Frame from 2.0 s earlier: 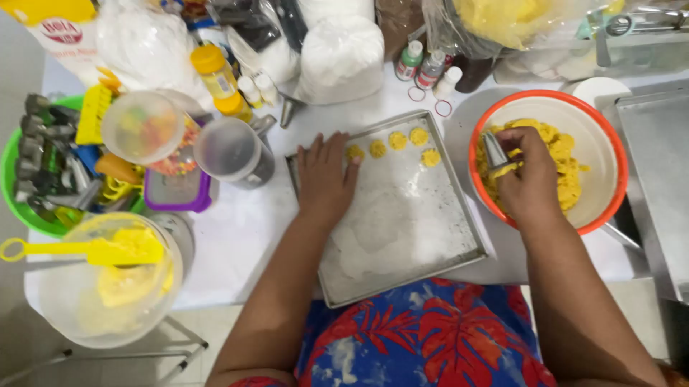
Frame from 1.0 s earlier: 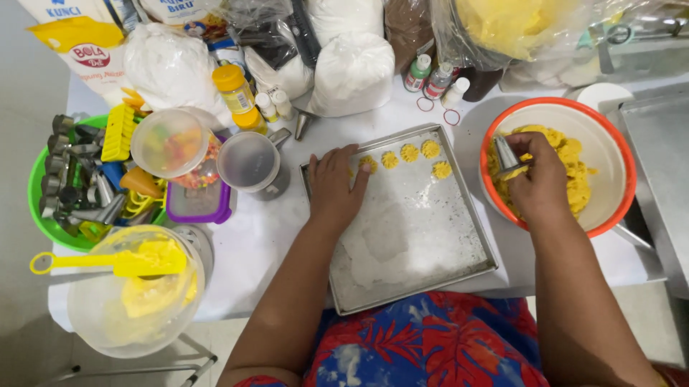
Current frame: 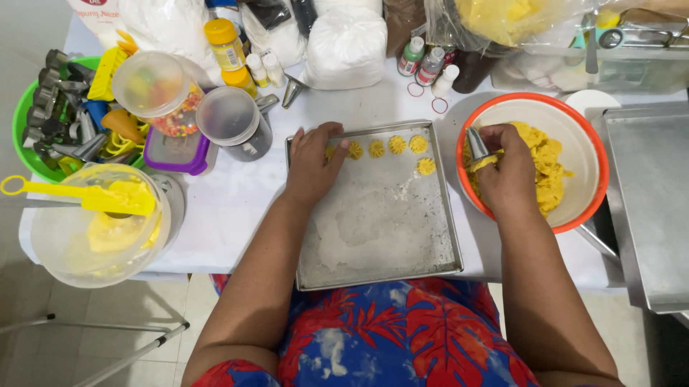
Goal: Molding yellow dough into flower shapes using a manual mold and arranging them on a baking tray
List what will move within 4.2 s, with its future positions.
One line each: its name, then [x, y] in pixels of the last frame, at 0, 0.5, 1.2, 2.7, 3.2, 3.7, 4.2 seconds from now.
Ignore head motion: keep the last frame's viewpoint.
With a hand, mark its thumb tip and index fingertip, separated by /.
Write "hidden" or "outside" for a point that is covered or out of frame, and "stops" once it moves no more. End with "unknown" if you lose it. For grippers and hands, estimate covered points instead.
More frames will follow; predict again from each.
metal cone nozzle mold: [478, 147] [457, 148] [402, 164] [413, 166] [404, 163] [397, 153] [404, 160]
left hand: [347, 141]/[340, 127] [391, 149]/[400, 124] [386, 144]/[404, 151] [393, 146]/[417, 152] [386, 145]/[412, 145] [374, 139]/[406, 140] [380, 144]/[409, 144]
right hand: [478, 147]/[484, 135] [452, 143]/[466, 114] [424, 156]/[428, 128] [429, 164]/[425, 144] [431, 174]/[405, 169] [441, 173]/[418, 153] [429, 166]/[419, 141]

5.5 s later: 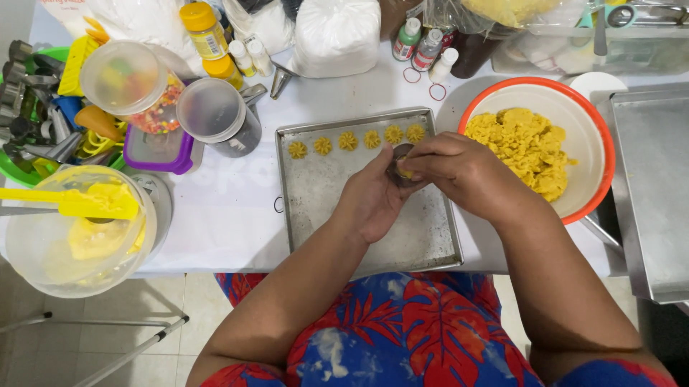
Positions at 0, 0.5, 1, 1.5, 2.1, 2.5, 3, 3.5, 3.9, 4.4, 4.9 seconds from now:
metal cone nozzle mold: [405, 167] [406, 170] [405, 168] [409, 146] [405, 142] [406, 143] stops
left hand: [384, 142]/[414, 154] [388, 141]/[422, 148] [388, 140]/[419, 150] [395, 119]/[404, 123] [398, 121]/[404, 129] [396, 128]/[405, 135] [394, 133]/[402, 135] [392, 127]/[402, 133] [407, 136]/[408, 140] [394, 131]/[399, 134] [396, 131]/[399, 135]
right hand: [416, 168]/[405, 167] [418, 180]/[402, 165] [409, 169]/[405, 167] [409, 149]/[411, 123] [403, 140]/[409, 130] [403, 147]/[416, 136] [403, 148]/[415, 134] [408, 144]/[409, 137] [412, 140]/[412, 135] [411, 135]/[409, 132] [408, 136]/[403, 129]

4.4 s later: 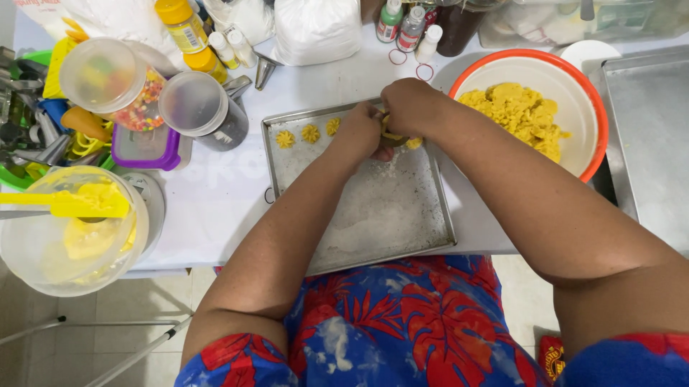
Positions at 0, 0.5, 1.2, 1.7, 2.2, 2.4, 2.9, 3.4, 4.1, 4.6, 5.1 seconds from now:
metal cone nozzle mold: [392, 132] [391, 133] [391, 133] [391, 132] [393, 133] [391, 130] [388, 121] [487, 67] [420, 148] [394, 166] [373, 160]
left hand: [379, 116]/[385, 119] [381, 116]/[385, 120] [380, 117]/[386, 124] [381, 120]/[387, 123] [381, 153]/[375, 141] [381, 149]/[377, 140] [380, 149]/[377, 142] [311, 130]/[309, 125] [369, 150]/[368, 140] [377, 147]/[394, 133] [347, 143]/[360, 135]
right hand: [397, 119]/[395, 117] [394, 120]/[389, 114] [393, 125]/[388, 116] [395, 127]/[391, 117] [399, 123]/[397, 120] [396, 123]/[397, 122] [395, 119]/[395, 120] [496, 68]/[507, 55] [432, 156]/[425, 136] [400, 167]/[393, 157] [387, 161]/[386, 143]

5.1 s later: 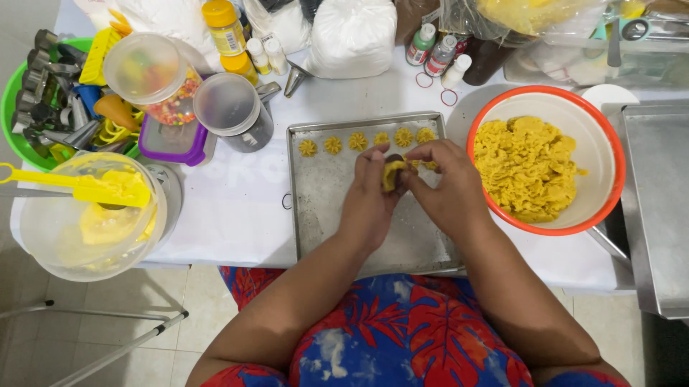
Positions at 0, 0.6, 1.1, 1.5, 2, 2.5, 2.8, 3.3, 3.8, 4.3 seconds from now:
metal cone nozzle mold: [395, 174] [391, 169] [393, 170] [389, 166] [384, 162] [386, 159] [391, 163] [396, 165] [388, 163] [392, 170]
left hand: [373, 155]/[384, 148] [367, 150]/[391, 148] [373, 153]/[396, 150] [367, 151]/[388, 150] [359, 145]/[388, 147] [364, 141]/[399, 143] [372, 144]/[400, 145] [375, 147]/[403, 149] [367, 145]/[392, 146] [371, 157]/[391, 153]
right hand: [409, 177]/[411, 159] [403, 173]/[394, 157] [397, 169]/[397, 163] [413, 176]/[386, 167] [436, 169]/[401, 155] [422, 176]/[392, 158] [418, 178]/[390, 169] [428, 177]/[394, 162] [424, 174]/[379, 161] [427, 180]/[392, 168]

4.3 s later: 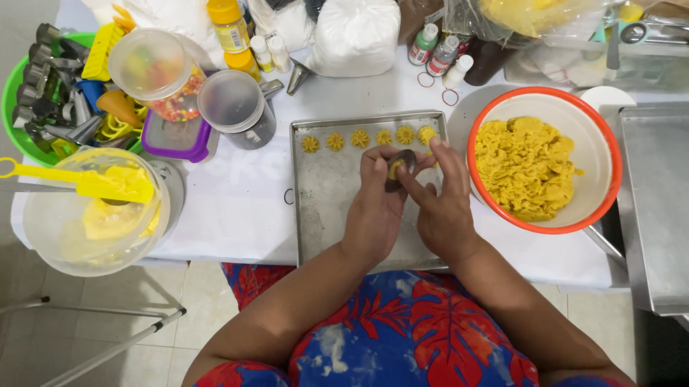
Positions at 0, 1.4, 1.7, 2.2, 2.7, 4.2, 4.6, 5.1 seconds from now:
metal cone nozzle mold: [398, 171] [327, 117] [330, 119] [370, 139] [393, 149] [405, 169] [405, 175] [401, 169]
pinch of yellow dough: hidden hidden hidden hidden [504, 133] [404, 165] [404, 174] [399, 168]
left hand: [378, 159]/[397, 155] [298, 103]/[331, 98] [305, 107]/[336, 101] [345, 121]/[379, 124] [373, 132]/[404, 134] [393, 141]/[422, 145] [394, 148]/[420, 140] [391, 147]/[413, 139]
right hand: [431, 181]/[397, 170] [493, 185]/[471, 163] [490, 179]/[478, 180] [484, 168]/[481, 166] [499, 144]/[505, 128] [396, 172]/[401, 146] [394, 169]/[400, 150] [398, 161]/[400, 138]

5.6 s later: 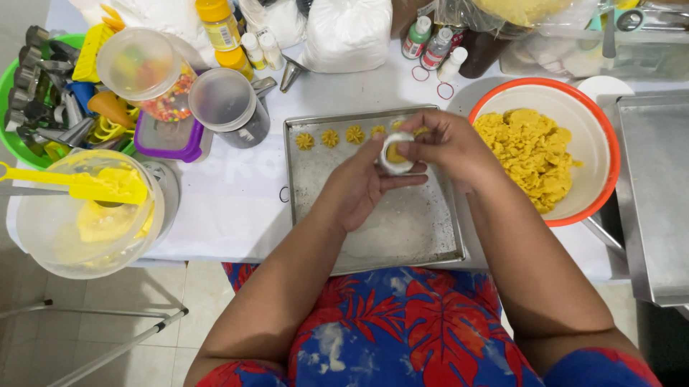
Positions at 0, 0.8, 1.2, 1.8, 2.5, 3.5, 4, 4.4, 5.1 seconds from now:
metal cone nozzle mold: [397, 154] [387, 140] [387, 140] [386, 141] [390, 144] [387, 148] stops
pinch of yellow dough: [396, 154] [387, 142] [387, 143] [386, 143] [387, 144] [387, 150] stops
left hand: [379, 134]/[409, 136] [379, 124]/[383, 124] [379, 125]/[378, 127] [379, 127]/[380, 129] [379, 129]/[382, 131] [377, 132]/[379, 134] stops
right hand: [395, 151]/[397, 130] [386, 140]/[391, 124] [385, 140]/[391, 128] [386, 146]/[394, 136] [394, 142]/[393, 133] [391, 137]/[389, 130] stops

